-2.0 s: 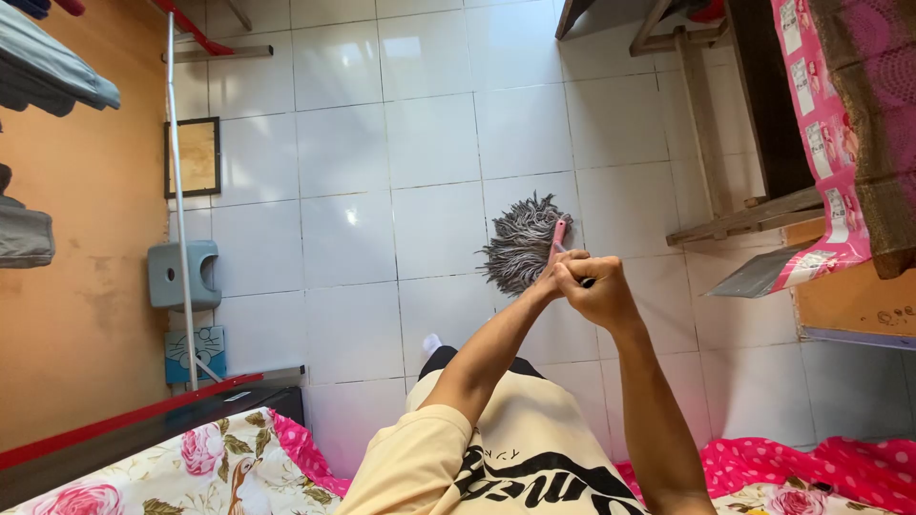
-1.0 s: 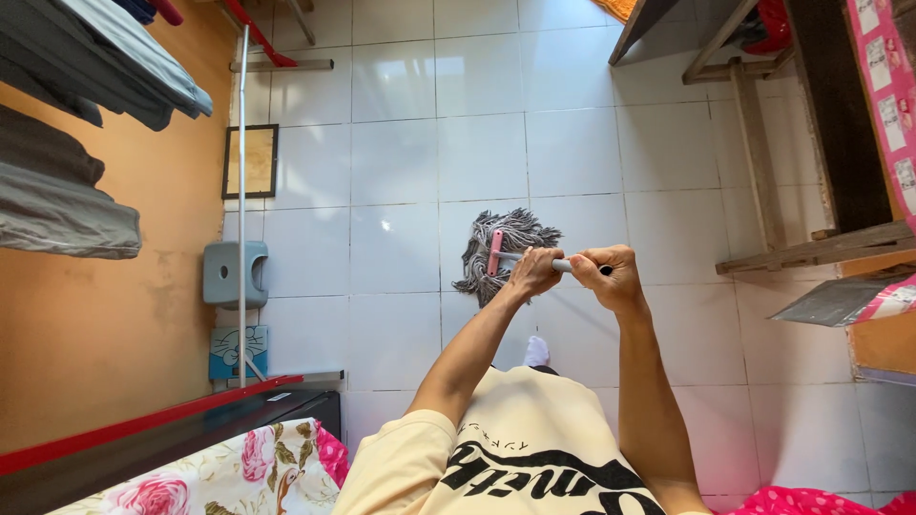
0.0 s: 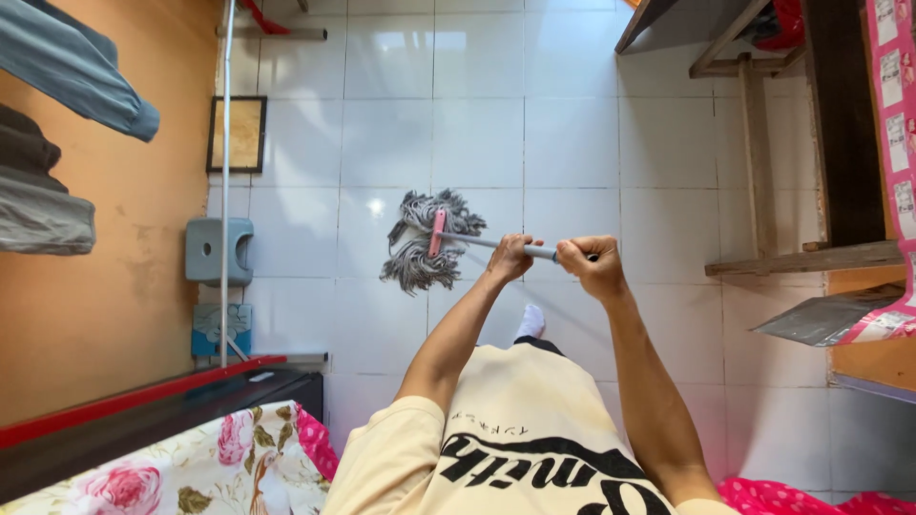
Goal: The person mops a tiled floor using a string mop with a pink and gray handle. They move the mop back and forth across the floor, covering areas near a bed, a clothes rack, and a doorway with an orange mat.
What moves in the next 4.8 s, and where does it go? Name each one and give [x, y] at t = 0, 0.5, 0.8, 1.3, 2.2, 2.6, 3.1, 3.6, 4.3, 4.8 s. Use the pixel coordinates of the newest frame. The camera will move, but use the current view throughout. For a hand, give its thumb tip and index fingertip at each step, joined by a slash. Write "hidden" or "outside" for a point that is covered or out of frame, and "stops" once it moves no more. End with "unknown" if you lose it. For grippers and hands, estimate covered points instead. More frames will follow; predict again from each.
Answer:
gray string mop with pink and gray handle: [439, 236] [531, 232] [593, 227] [588, 221] [415, 216] [414, 212] [476, 206] [593, 192] [557, 172] [433, 166]
left hand: [539, 240]/[531, 253] [612, 247]/[602, 256] [638, 254]/[641, 250] [632, 259]/[632, 257] [507, 235]/[495, 246] [506, 226]/[494, 239] [559, 219]/[549, 231] [622, 231]/[628, 219] [608, 212]/[597, 216] [519, 188]/[508, 199]
right hand: [561, 243]/[576, 277] [628, 245]/[646, 282] [638, 247]/[661, 282] [642, 250]/[668, 282] [515, 237]/[532, 267] [514, 225]/[531, 257] [565, 208]/[586, 245] [606, 216]/[627, 245] [611, 195]/[637, 227] [522, 174]/[537, 207]

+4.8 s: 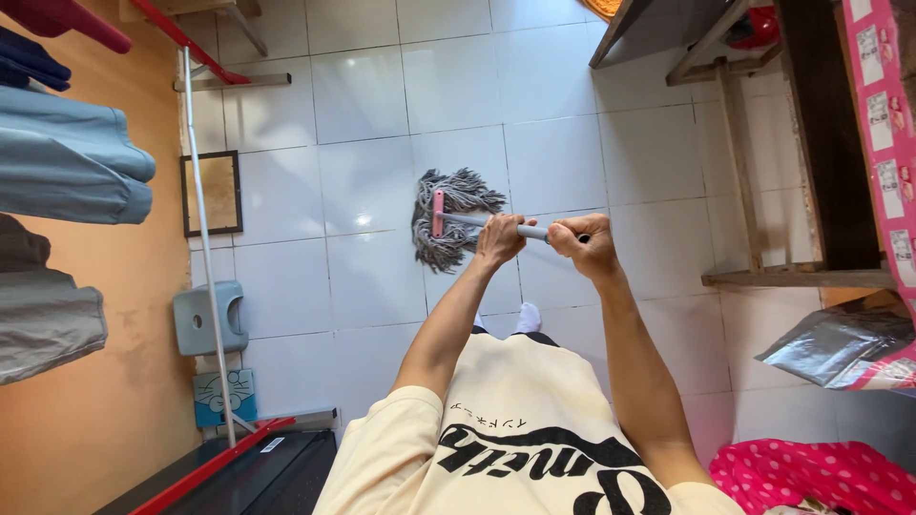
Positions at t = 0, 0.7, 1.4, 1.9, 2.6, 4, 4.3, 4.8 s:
gray string mop with pink and gray handle: [445, 216] [442, 197] [592, 137] [599, 126] [466, 127] [564, 97] [618, 66] [570, 74]
left hand: [531, 221]/[520, 232] [532, 196]/[522, 212] [621, 178]/[621, 176] [622, 171]/[629, 166] [529, 152]/[524, 157] [615, 131]/[614, 127] [632, 109]/[638, 110] [607, 121]/[611, 115]
right hand: [552, 226]/[573, 259] [543, 193]/[567, 224] [625, 139]/[645, 167] [634, 133]/[664, 159] [540, 111]/[567, 141] [627, 78]/[654, 104] [619, 78]/[646, 96] [622, 71]/[648, 93]

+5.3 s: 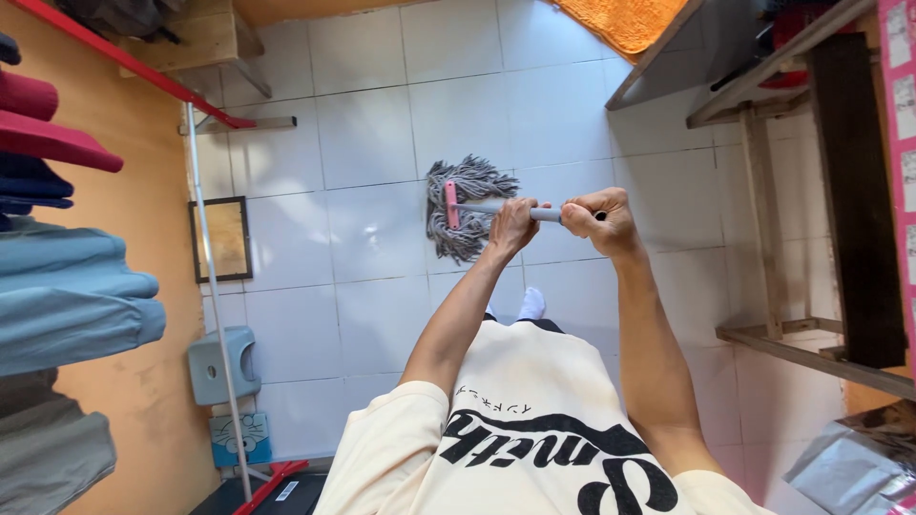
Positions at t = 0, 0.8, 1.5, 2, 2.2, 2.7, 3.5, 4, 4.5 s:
gray string mop with pink and gray handle: [457, 206] [439, 202] [614, 120] [567, 116] [516, 115] [406, 138] [525, 97] [613, 59] [545, 61]
left hand: [540, 209]/[534, 217] [525, 204]/[522, 209] [608, 163]/[607, 169] [612, 159]/[607, 159] [583, 139]/[573, 153] [504, 153]/[493, 166] [591, 123]/[591, 125] [628, 116]/[628, 119] [593, 110]/[594, 107]
right hand: [566, 206]/[593, 237] [551, 182]/[575, 215] [605, 150]/[626, 176] [623, 125]/[652, 154] [604, 108]/[635, 138] [528, 120]/[549, 148] [607, 65]/[636, 91] [617, 62]/[642, 83] [623, 44]/[654, 70]

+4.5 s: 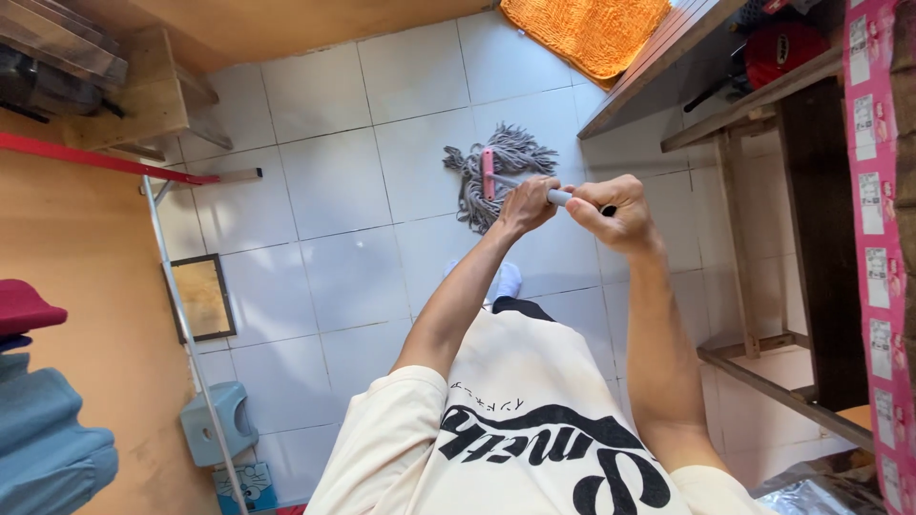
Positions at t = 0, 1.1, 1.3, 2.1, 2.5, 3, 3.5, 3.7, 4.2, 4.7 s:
gray string mop with pink and gray handle: [492, 175] [376, 195] [418, 181] [544, 131] [473, 133] [367, 140] [378, 136] [427, 115] [539, 65] [479, 60]
left hand: [553, 201]/[555, 196] [477, 182]/[472, 195] [513, 176]/[510, 183] [584, 175]/[579, 175] [528, 161]/[527, 159] [467, 147]/[459, 163] [489, 131]/[479, 149] [528, 121]/[522, 130] [589, 110]/[593, 102] [537, 105]/[538, 103]
right hand: [567, 200]/[603, 228] [489, 171]/[515, 199] [524, 159]/[552, 191] [558, 148]/[585, 174] [525, 128]/[559, 159] [477, 128]/[501, 157] [501, 99]/[530, 126] [542, 70]/[576, 102] [571, 71]/[603, 97] [535, 47]/[574, 76]

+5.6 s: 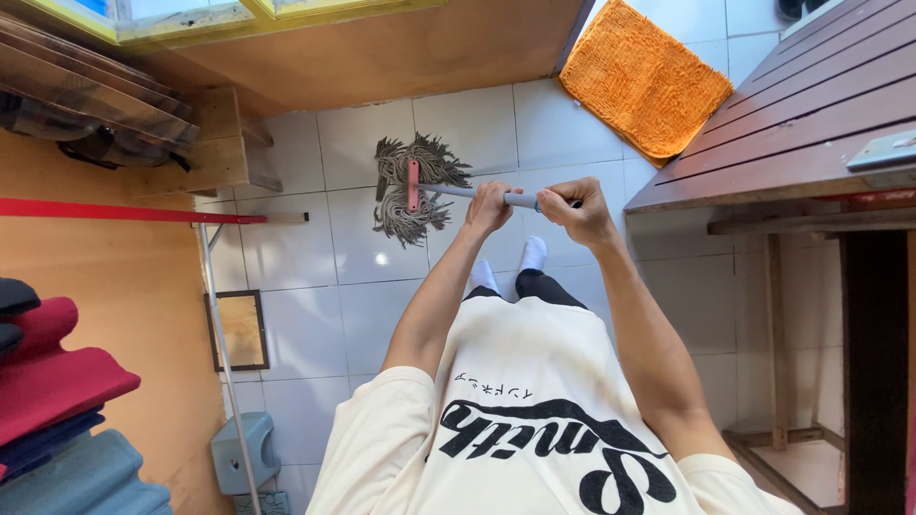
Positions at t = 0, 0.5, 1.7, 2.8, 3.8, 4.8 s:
gray string mop with pink and gray handle: [417, 186] [531, 153] [481, 111] [473, 78] [516, 55] [371, 68]
left hand: [510, 198]/[505, 204] [597, 181]/[600, 176] [539, 144]/[539, 145] [554, 112]/[553, 115] [561, 101]/[562, 102] [465, 85]/[454, 102]
right hand: [541, 195]/[570, 225] [618, 158]/[652, 193] [556, 110]/[593, 143] [581, 61]/[606, 94] [586, 34]/[617, 71] [462, 43]/[482, 77]

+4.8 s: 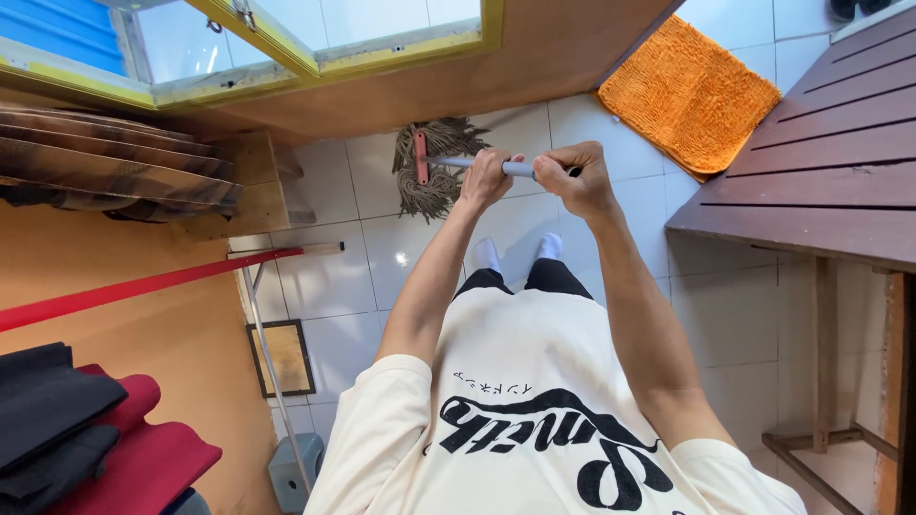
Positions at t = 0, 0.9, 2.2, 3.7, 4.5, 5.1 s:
gray string mop with pink and gray handle: [426, 159] [605, 129] [386, 160] [517, 148] [351, 168] [312, 176]
left hand: [518, 158]/[506, 174] [649, 160]/[640, 160] [470, 159]/[466, 169] [576, 171]/[571, 168] [441, 160]/[432, 176] [410, 168]/[404, 182]
right hand: [538, 159]/[559, 195] [651, 137]/[680, 179] [433, 169]/[474, 198] [568, 162]/[602, 198] [396, 170]/[435, 199] [381, 182]/[406, 211]

